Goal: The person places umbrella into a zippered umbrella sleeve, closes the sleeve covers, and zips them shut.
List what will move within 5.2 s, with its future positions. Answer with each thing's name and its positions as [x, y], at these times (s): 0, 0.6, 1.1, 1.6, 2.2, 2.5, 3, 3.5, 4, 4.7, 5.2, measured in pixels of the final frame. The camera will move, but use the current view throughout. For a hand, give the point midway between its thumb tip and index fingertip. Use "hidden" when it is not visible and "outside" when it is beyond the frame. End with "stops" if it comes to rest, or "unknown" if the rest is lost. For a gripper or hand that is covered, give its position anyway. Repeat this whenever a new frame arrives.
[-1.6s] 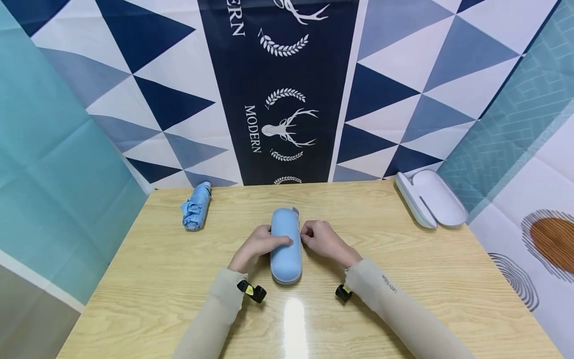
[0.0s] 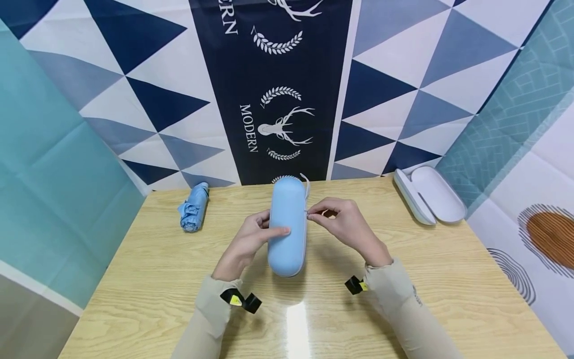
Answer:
light blue zippered umbrella case: [288, 226] [282, 225] [283, 227] [283, 226] [280, 223] [278, 221] [278, 221] [273, 217] [272, 215] [267, 212] [264, 209]
left hand: [296, 219] [290, 216] [291, 218] [291, 217] [286, 213] [285, 212] [283, 210] [279, 206] [278, 204] [272, 202] [268, 199]
right hand: [317, 216] [316, 217] [316, 218] [315, 221] [313, 223] [312, 225] [310, 227] [306, 232] [307, 233] [304, 236] [304, 238]

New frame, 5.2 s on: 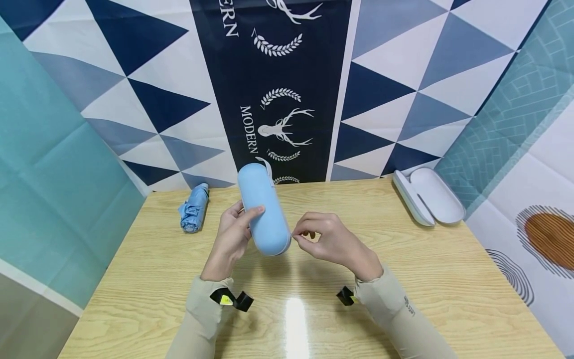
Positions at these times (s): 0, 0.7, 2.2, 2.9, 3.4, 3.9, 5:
right hand: [304, 238] [303, 241] [294, 254] [294, 251] [303, 236] [300, 212] [294, 222]

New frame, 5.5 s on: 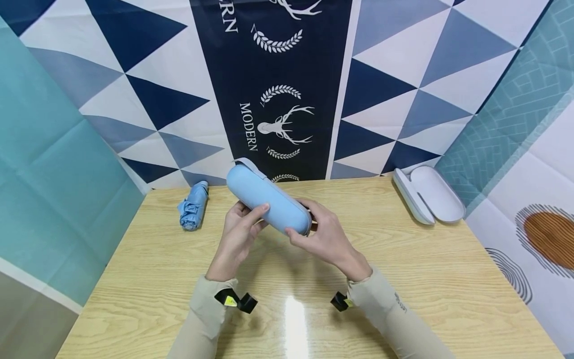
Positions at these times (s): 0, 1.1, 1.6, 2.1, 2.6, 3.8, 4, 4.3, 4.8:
light blue zippered umbrella case: [269, 199] [287, 217] [289, 229] [289, 238] [286, 238] [287, 245] stops
left hand: [272, 199] [281, 205] [295, 220] [303, 233] [303, 230] [305, 236] stops
right hand: [299, 215] [311, 210] [307, 219] [304, 220] [316, 211] [319, 210] stops

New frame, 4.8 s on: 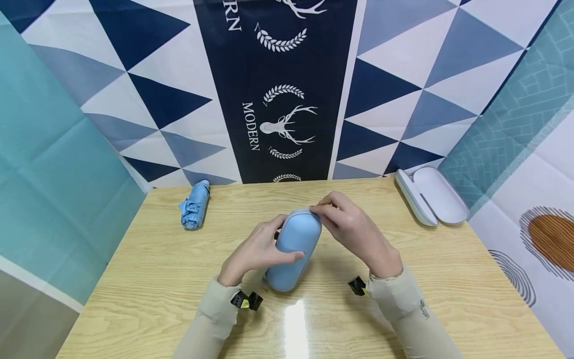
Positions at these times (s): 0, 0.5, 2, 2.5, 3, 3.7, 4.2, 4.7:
left hand: [309, 236] [308, 233] [303, 220] [303, 222] unknown

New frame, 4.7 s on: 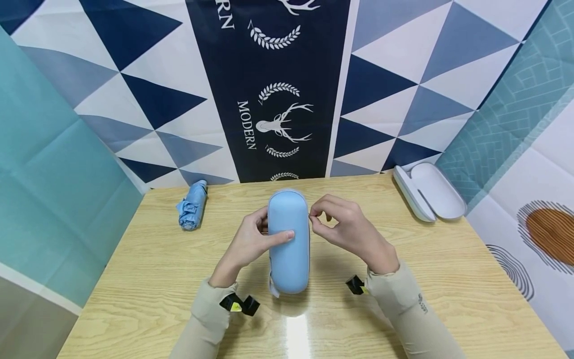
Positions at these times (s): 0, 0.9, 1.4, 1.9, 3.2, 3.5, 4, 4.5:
light blue zippered umbrella case: [289, 241] [288, 239] [287, 239] [286, 238] [280, 228] [279, 227] stops
left hand: [299, 221] [298, 219] [297, 218] [296, 217] [285, 207] [283, 206] [280, 204] [279, 203]
right hand: [323, 218] [321, 220] [321, 220] [320, 221] [316, 228] stops

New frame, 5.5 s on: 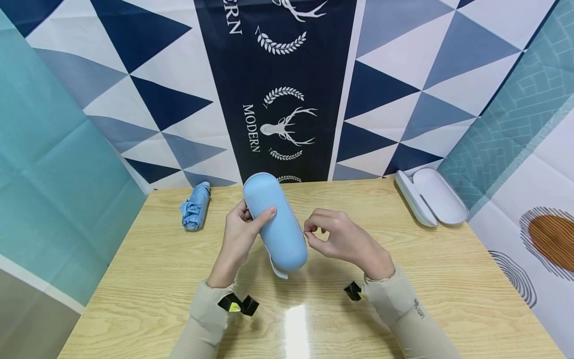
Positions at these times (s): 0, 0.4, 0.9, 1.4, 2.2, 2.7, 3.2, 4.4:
light blue zippered umbrella case: [275, 221] [275, 221] [274, 220] [273, 217] [269, 214] [269, 214] [266, 211] [263, 209]
left hand: [278, 202] [276, 201] [275, 199] [274, 197] [269, 194] [269, 194] [264, 192] [261, 192]

